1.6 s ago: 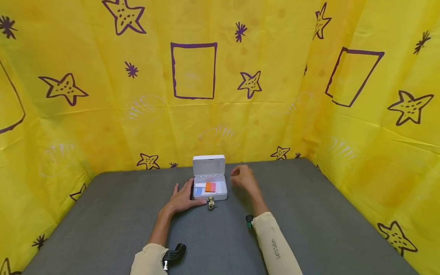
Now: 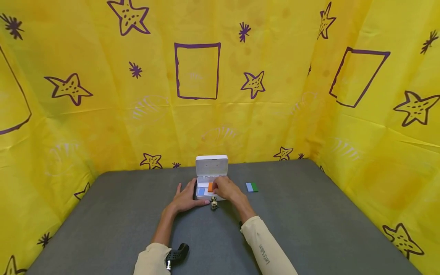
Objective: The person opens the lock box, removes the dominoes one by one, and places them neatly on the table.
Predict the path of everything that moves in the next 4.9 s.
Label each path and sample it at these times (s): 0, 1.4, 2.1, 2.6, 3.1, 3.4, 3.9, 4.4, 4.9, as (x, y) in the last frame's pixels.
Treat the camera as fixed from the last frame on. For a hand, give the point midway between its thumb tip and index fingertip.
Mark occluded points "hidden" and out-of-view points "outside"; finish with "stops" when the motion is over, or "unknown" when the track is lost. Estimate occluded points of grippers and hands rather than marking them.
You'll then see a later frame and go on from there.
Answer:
pink domino: hidden (213, 181) (218, 173) (219, 169) (221, 169) (222, 169) (225, 167) (231, 166) (244, 165)
right hand: (211, 191) (211, 175) (217, 171) (218, 168) (218, 167) (219, 166) (223, 165) (229, 163) (243, 162)

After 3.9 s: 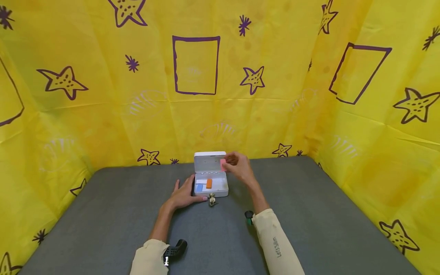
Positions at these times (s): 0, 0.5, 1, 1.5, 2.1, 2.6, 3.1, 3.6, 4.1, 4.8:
pink domino: (223, 164) (230, 163) (243, 162) (253, 174) (258, 180) stops
right hand: (222, 162) (228, 160) (242, 159) (253, 172) (258, 178) (258, 182) (257, 181) (254, 177) (232, 173) (206, 184)

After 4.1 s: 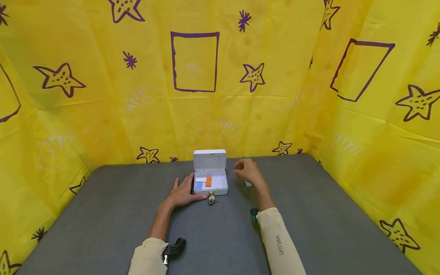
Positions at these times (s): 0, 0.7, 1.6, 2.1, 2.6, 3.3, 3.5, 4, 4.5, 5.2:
orange domino: (209, 182) (209, 182) (209, 183) (210, 183) (211, 181) (219, 166) (223, 164) (225, 164) (246, 164) (263, 178)
right hand: (232, 171) (206, 182) (209, 185) (211, 184) (210, 179) (218, 165) (221, 163) (224, 163) (246, 162) (265, 176)

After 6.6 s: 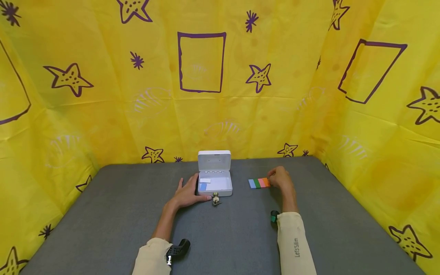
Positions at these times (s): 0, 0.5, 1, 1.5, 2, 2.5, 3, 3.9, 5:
light blue domino: (203, 186) (203, 186) (203, 186) (203, 186) (203, 186) (203, 186) (204, 187) (206, 183) (223, 167)
right hand: (268, 180) (257, 174) (241, 172) (221, 177) (207, 187) (203, 188) (203, 188) (205, 180) (223, 165)

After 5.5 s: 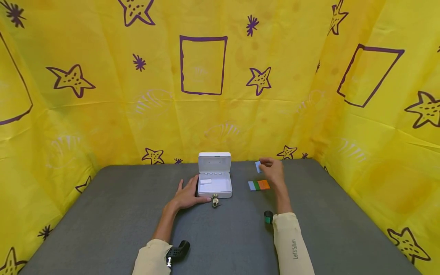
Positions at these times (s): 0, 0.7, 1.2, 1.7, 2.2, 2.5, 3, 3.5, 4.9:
light blue domino: (258, 167) (271, 183) stops
right hand: (257, 164) (272, 180) (271, 181) (271, 181) (261, 171) (244, 169) (212, 179) (203, 187) (212, 185)

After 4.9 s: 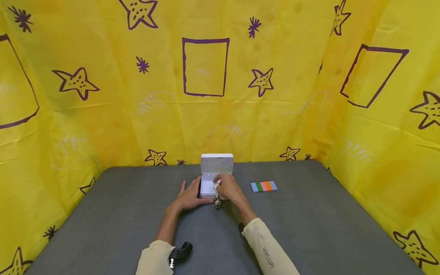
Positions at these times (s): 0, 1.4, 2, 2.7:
white domino: (216, 186) (238, 166) (278, 170) hidden
right hand: (214, 186) (239, 165) (279, 170) unknown

